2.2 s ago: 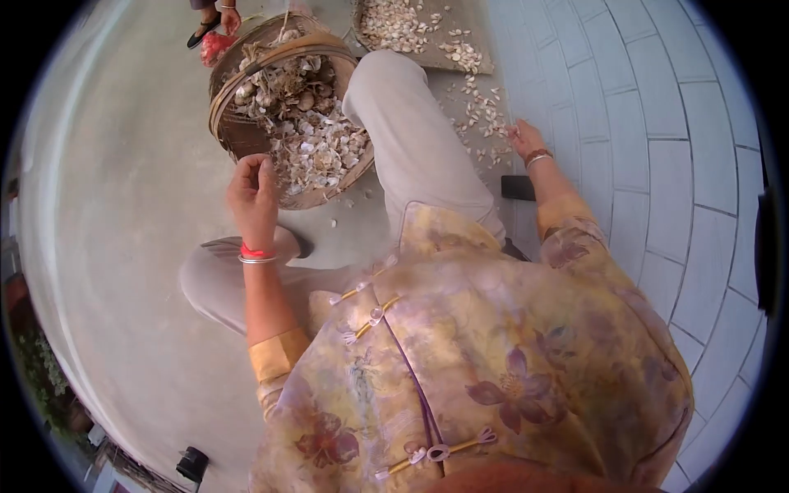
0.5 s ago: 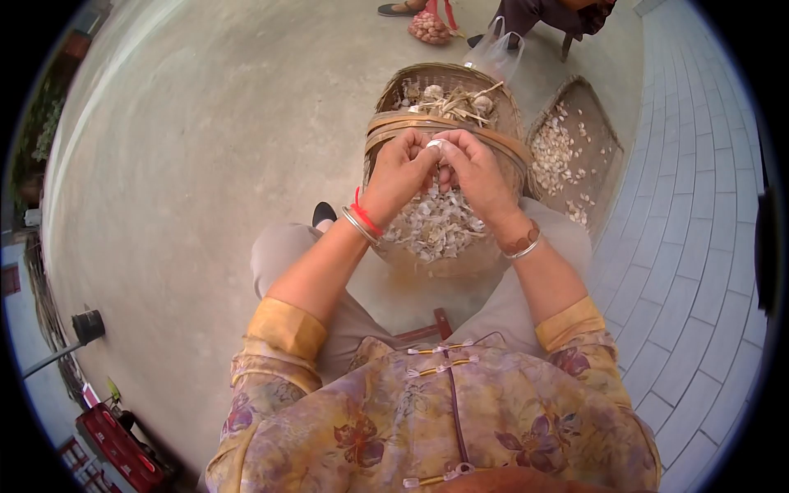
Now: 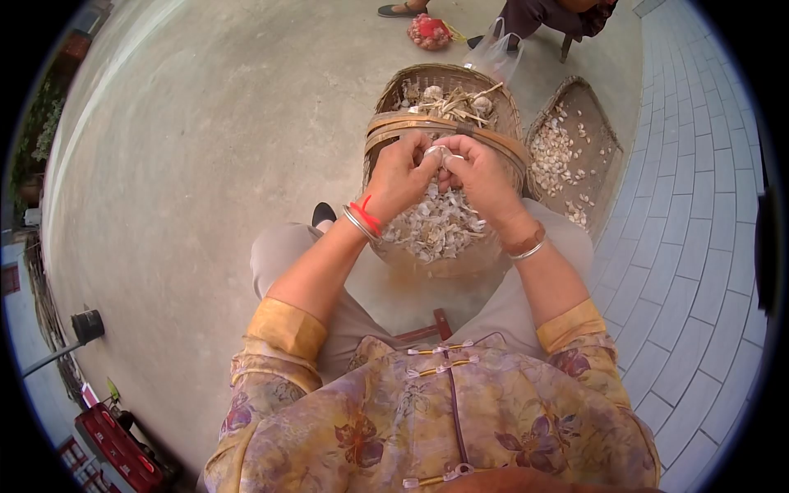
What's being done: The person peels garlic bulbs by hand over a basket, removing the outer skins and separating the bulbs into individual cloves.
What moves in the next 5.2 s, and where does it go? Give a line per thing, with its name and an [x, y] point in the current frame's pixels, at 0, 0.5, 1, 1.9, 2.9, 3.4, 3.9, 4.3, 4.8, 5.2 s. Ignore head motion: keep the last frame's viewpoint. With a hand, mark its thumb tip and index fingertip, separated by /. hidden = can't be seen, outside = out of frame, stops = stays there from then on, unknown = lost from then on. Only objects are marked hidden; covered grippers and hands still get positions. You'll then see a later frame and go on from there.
small cluster of garlic cloves: [438, 154] [434, 152] [432, 156] [416, 155] [422, 153] [416, 151] [418, 145] [419, 154] stops
left hand: [437, 156]/[429, 157] [437, 150]/[430, 152] [430, 157]/[428, 161] [412, 130]/[430, 145] [412, 146]/[417, 137] [405, 140]/[409, 128] [410, 136]/[411, 133] [405, 148]/[411, 138] [422, 162]/[428, 152] [415, 149]/[413, 148]
right hand: [445, 156]/[436, 151] [445, 150]/[443, 146] [435, 155]/[431, 152] [459, 138]/[448, 134] [418, 160]/[424, 147] [421, 162]/[423, 147] [426, 149]/[420, 143] [427, 150]/[413, 144] [437, 147]/[425, 148] [433, 150]/[415, 153]

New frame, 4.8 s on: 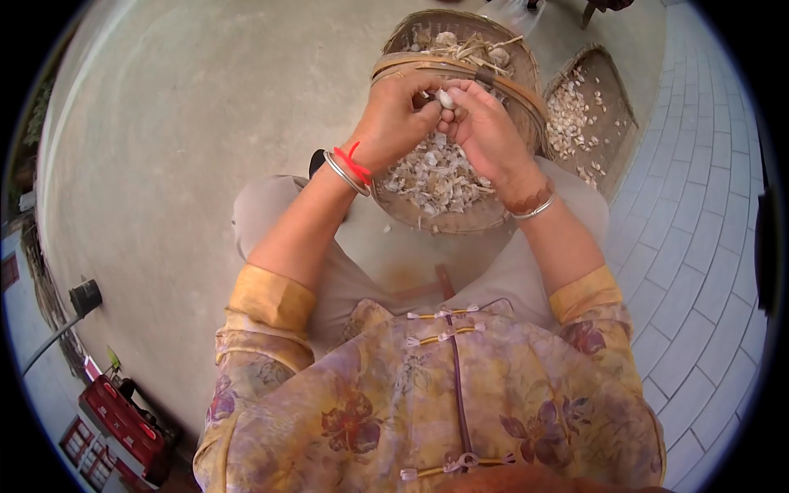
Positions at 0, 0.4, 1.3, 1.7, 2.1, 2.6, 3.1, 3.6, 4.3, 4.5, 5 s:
small cluster of garlic cloves: [445, 100] [440, 99] [452, 89] [454, 89] [461, 88] [459, 91] [475, 105] [435, 110] [478, 164] [498, 185] [604, 272]
left hand: [440, 103]/[447, 92] [433, 87]/[430, 86] [449, 96]/[445, 98] [449, 93]/[447, 97] [437, 85]/[440, 86] [448, 92]/[447, 96] [451, 96]/[447, 109] [433, 84]/[439, 97] [486, 116]/[500, 158] [503, 145]/[513, 179] [470, 163]/[475, 172]
right hand: [457, 88]/[443, 88] [454, 90]/[431, 92] [467, 76]/[452, 87] [467, 78]/[454, 89] [473, 75]/[458, 85] [471, 77]/[454, 84] [474, 78]/[467, 93] [445, 99]/[435, 105] [487, 169]/[484, 158] [492, 193]/[490, 186] [606, 273]/[599, 272]

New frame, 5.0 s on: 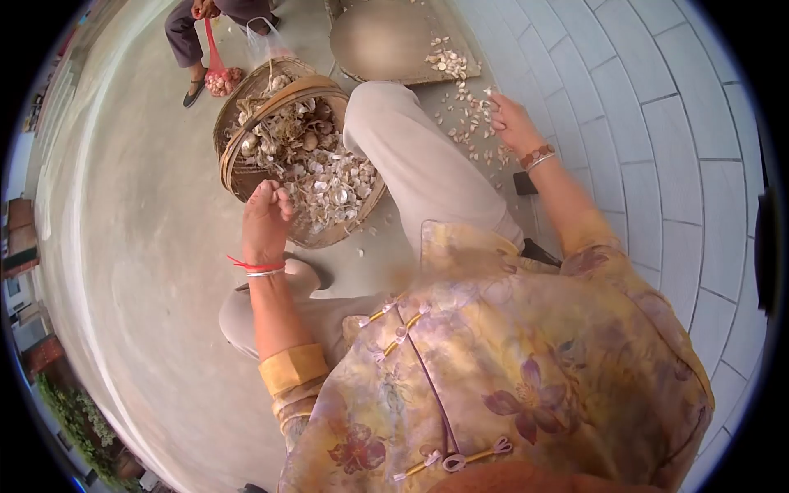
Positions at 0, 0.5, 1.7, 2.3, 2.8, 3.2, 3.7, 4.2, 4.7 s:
small cluster of garlic cloves: [489, 94] hidden [247, 179] [262, 166] [327, 136] [358, 33] hidden hidden hidden
left hand: [266, 183]/[277, 182] [273, 184]/[275, 180] [234, 179]/[241, 185] [232, 189]/[238, 186] [253, 189]/[245, 187] [242, 194]/[238, 196] [198, 206]/[200, 203] [175, 215]/[180, 214] [171, 215]/[176, 214]
right hand: [491, 91]/[488, 98] [412, 49]/[406, 44] [245, 176]/[243, 178] [255, 139]/[244, 158] [319, 128]/[318, 135] [371, 23]/[370, 34] [331, 178]/[333, 183] [282, 158]/[282, 162] [258, 134]/[258, 136]

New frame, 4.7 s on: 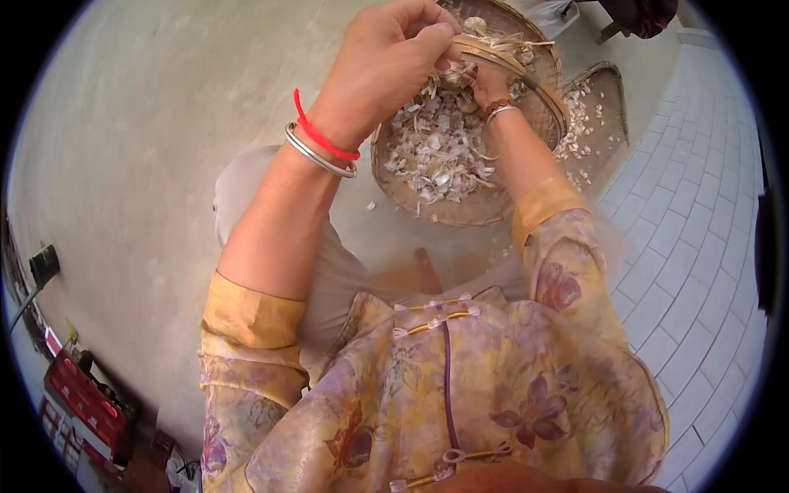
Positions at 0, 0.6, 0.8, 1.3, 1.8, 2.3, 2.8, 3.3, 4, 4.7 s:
whole garlic bulb with long dry stalk: hidden hidden hidden hidden [499, 139] [509, 156] [511, 148] [512, 154] [523, 136] [521, 138]
left hand: [448, 25]/[453, 37] [483, 115]/[474, 89] [486, 112]/[480, 93] [490, 128]/[470, 124] [505, 120]/[508, 129] [490, 148]/[497, 135] [504, 130]/[509, 127] [497, 114]/[504, 119] [510, 114]/[509, 116] [513, 115]/[513, 110]
right hand: [476, 56]/[472, 55] [476, 73]/[477, 76] [473, 80]/[475, 83] [516, 42]/[507, 34] [510, 102]/[487, 96] [499, 175]/[509, 127] [486, 158]/[511, 112] [504, 172]/[505, 117] [546, 133]/[518, 121] [545, 130]/[516, 117]

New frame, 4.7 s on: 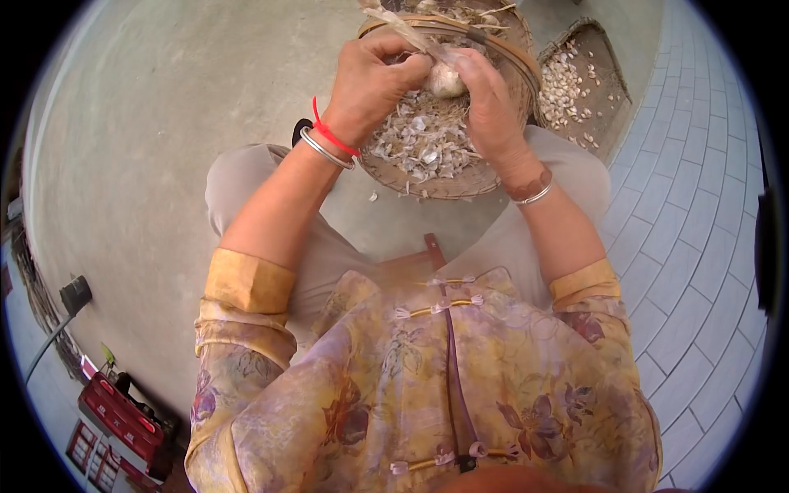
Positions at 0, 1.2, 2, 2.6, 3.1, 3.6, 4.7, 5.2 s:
whole garlic bulb with long dry stalk: [446, 78] [427, 79] [438, 80] [438, 80] [483, 76] [500, 72] [467, 69] [457, 68]
strip of dry garlic stalk husk: hidden hidden hidden [426, 17] [429, 72] [436, 171] stops
left hand: [428, 58]/[433, 55] [414, 65]/[414, 56] [414, 65]/[419, 54] [406, 59]/[397, 52] [402, 100]/[391, 100] [437, 139]/[436, 131] [422, 85]/[418, 80] [450, 71]/[442, 61]
right hand: [462, 60]/[439, 61] [438, 62]/[419, 72] [446, 58]/[416, 83] [452, 62]/[435, 75] [503, 57]/[471, 65] [526, 60]/[497, 50] [488, 46]/[455, 45] [478, 46]/[459, 50]

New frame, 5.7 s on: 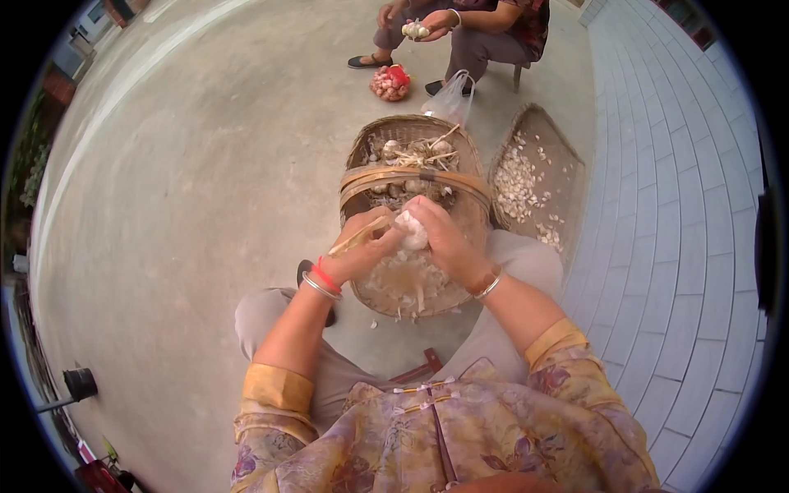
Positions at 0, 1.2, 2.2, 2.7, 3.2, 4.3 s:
whole garlic bulb with long dry stalk: [413, 229] [408, 233] [407, 212] [396, 221] [402, 236] [404, 214]
left hand: [399, 232]/[395, 235] [391, 236]/[393, 236] [383, 221]/[385, 223] [386, 223]/[386, 220] [397, 243]/[388, 244] [384, 242]/[386, 237]
right hand: [413, 205]/[406, 217] [404, 211]/[401, 224] [409, 205]/[405, 198] [394, 236]/[387, 206] [401, 256]/[391, 214] [412, 207]/[398, 197]

